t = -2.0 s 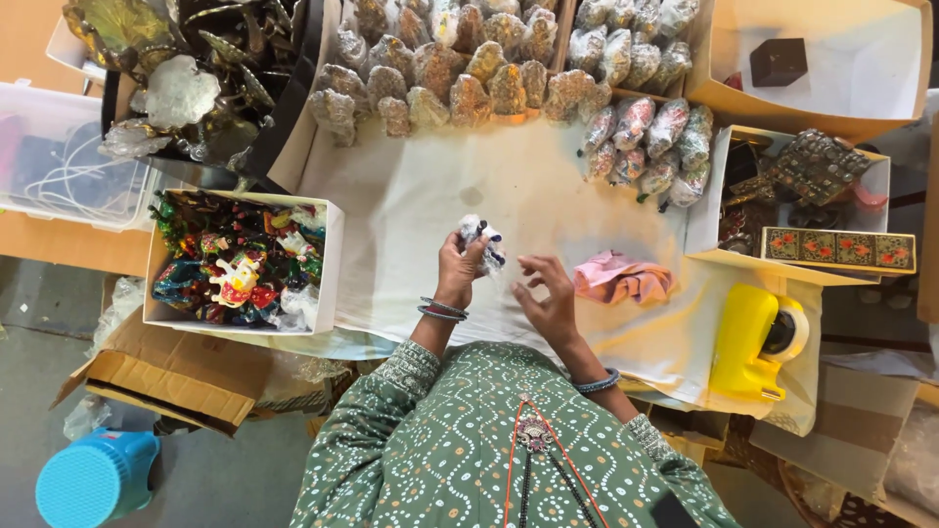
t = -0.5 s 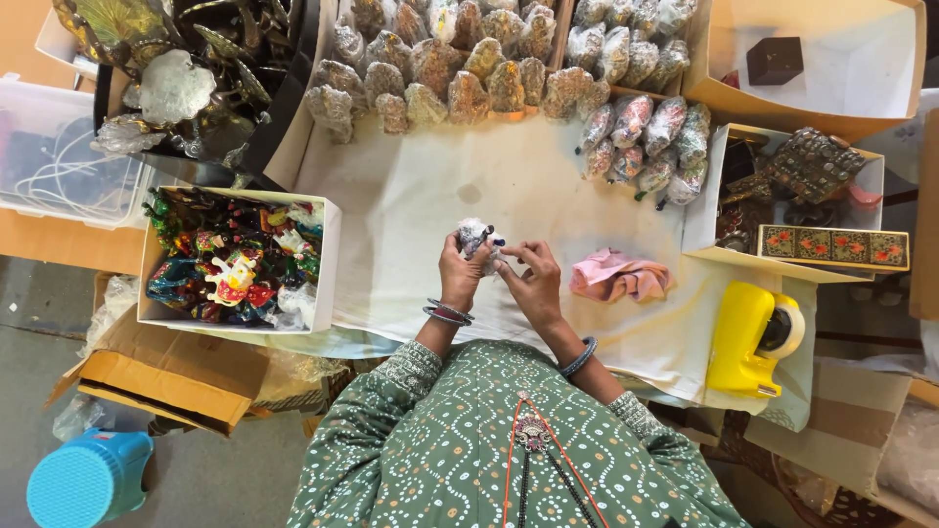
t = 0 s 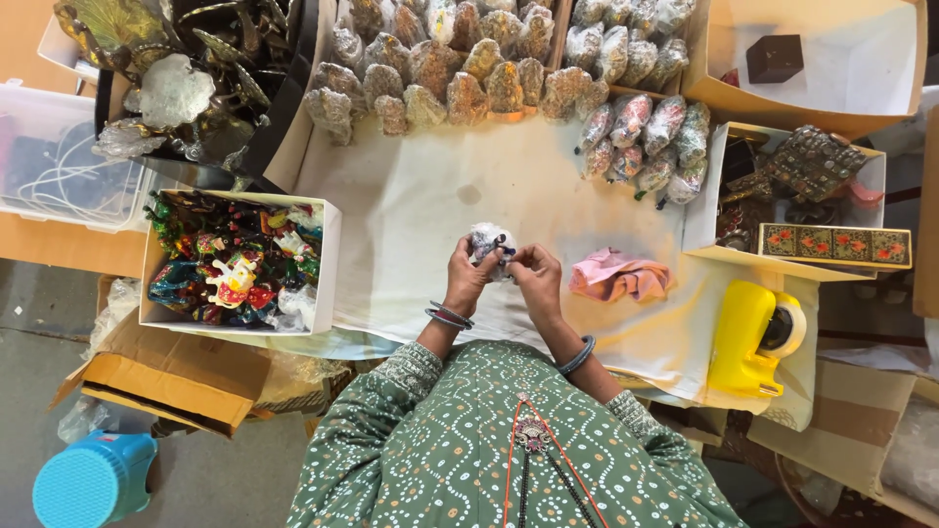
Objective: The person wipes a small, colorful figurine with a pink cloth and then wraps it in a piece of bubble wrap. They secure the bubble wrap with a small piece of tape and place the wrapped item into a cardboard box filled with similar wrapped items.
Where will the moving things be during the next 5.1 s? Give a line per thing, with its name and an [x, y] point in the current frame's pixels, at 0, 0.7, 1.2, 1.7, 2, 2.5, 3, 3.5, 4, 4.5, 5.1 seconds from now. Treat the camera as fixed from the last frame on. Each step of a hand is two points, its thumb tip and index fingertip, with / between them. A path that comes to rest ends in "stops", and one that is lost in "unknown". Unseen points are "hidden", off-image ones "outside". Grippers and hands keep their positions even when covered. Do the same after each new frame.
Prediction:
left hand: [500, 250]/[486, 235] [504, 270]/[491, 225] [508, 273]/[499, 232] [505, 266]/[493, 234] [483, 263]/[480, 238] [483, 258]/[476, 243] [485, 251]/[477, 252] [480, 251]/[472, 251] [479, 259]/[485, 245] stops
right hand: [510, 263]/[514, 259] [523, 255]/[520, 250] [508, 258]/[511, 250] [508, 248]/[511, 247] [498, 257]/[492, 247] [500, 269]/[481, 248] [501, 271]/[486, 249] [501, 250]/[501, 232] [497, 263]/[489, 253] [496, 259]/[488, 242] [507, 257]/[508, 241]

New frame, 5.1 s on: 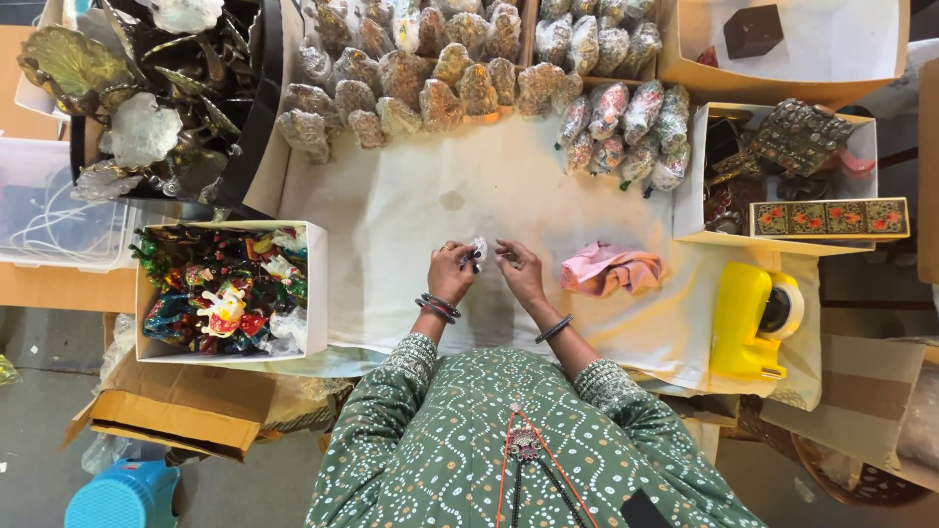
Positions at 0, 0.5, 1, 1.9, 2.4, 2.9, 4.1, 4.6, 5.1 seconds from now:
small piece of clear tape: hidden hidden hidden hidden [782, 399] hidden [491, 245] [490, 247] hidden
right hand: [498, 256]/[498, 240] [513, 269]/[512, 256] [812, 368]/[816, 369] [779, 372]/[780, 372] [791, 401]/[783, 407] [787, 408]/[786, 403] [491, 239]/[496, 252] [485, 240]/[495, 249] [491, 245]/[495, 247]

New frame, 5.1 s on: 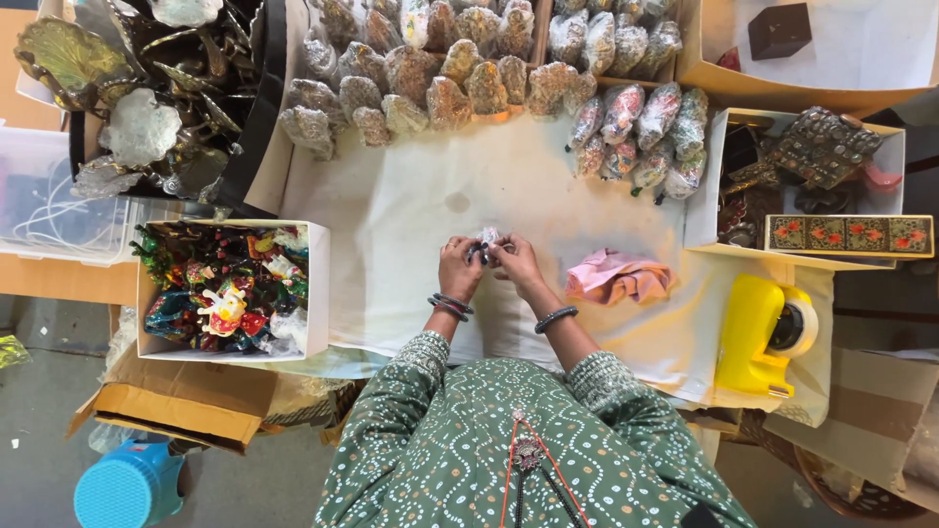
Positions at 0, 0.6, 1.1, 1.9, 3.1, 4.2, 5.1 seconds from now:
right hand: [490, 244]/[494, 246] [487, 248]/[503, 260] [500, 259]/[504, 251] [485, 265]/[492, 240] [491, 250]/[498, 245] [494, 281]/[498, 280] [492, 279]/[491, 279]

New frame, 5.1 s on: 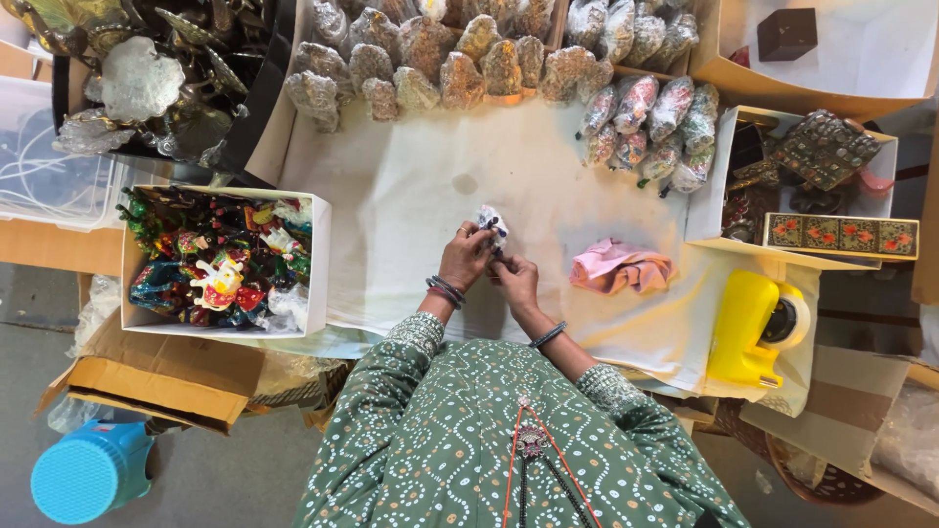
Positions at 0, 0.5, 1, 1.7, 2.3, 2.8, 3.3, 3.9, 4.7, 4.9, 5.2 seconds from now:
small piece of clear tape: hidden hidden hidden hidden hidden hidden hidden hidden [764, 393] [717, 368] [650, 332]
left hand: [492, 246]/[495, 230] [491, 245]/[495, 230] [489, 253]/[499, 230] [494, 249]/[499, 233] [501, 246]/[503, 232] [502, 222]/[493, 212] [507, 226]/[497, 215] [515, 230]/[507, 221] [510, 226]/[501, 217] [504, 227]/[496, 217] [505, 232]/[497, 221]
right hand: [493, 260]/[492, 260] [496, 256]/[507, 244] [496, 251]/[500, 247] [512, 240]/[517, 232] [509, 234]/[511, 237] [636, 310]/[637, 307] [805, 393]/[807, 392] [776, 379]/[778, 381] [767, 398]/[762, 397] [760, 389]/[769, 389] [655, 332]/[652, 330]

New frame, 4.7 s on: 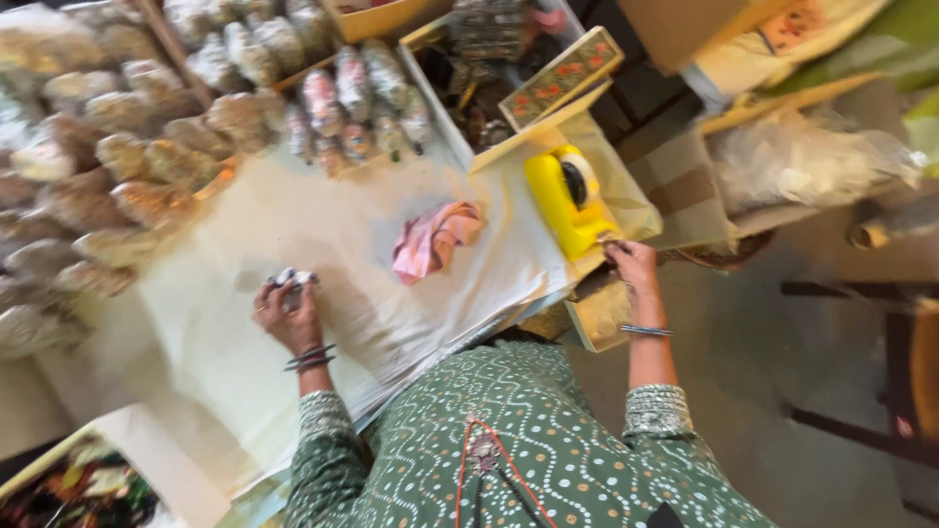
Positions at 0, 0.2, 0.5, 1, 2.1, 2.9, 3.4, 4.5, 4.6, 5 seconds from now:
small piece of clear tape: [606, 242] [561, 252] [494, 268] [320, 281] [318, 279] hidden hidden hidden hidden hidden
right hand: [610, 245]/[608, 246] [604, 240]/[611, 233] [496, 265]/[496, 264] [321, 274]/[328, 280] [314, 278]/[329, 277] [324, 286]/[328, 278] [323, 280]/[333, 291] [329, 288]/[341, 303] [331, 298]/[330, 295] [314, 297]/[299, 290]

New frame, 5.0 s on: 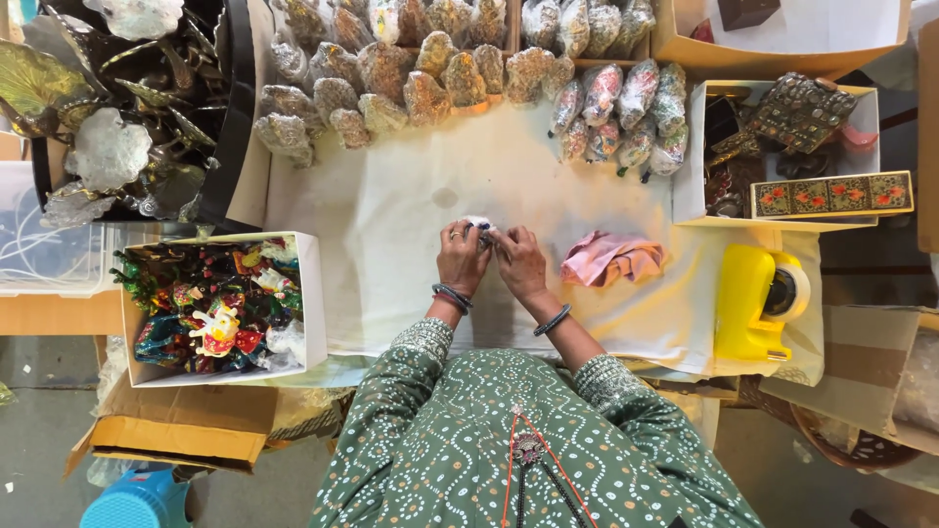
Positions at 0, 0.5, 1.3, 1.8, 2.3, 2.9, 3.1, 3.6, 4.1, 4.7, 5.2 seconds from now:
small piece of clear tape: hidden hidden hidden hidden [777, 369] [668, 332] [559, 265] [503, 230] [504, 232] hidden hidden
left hand: [488, 247]/[480, 230] [485, 243]/[490, 228] [500, 244]/[501, 235] [499, 245]/[500, 235] [498, 245]/[496, 235] stops
right hand: [495, 246]/[489, 233] [499, 243]/[491, 233] [815, 373]/[818, 370] [780, 352]/[779, 351] [779, 377]/[774, 379] [669, 334]/[665, 329] [561, 270]/[562, 268] [506, 237]/[508, 235] [506, 238]/[510, 232] [512, 237]/[510, 230] [512, 228]/[514, 227]

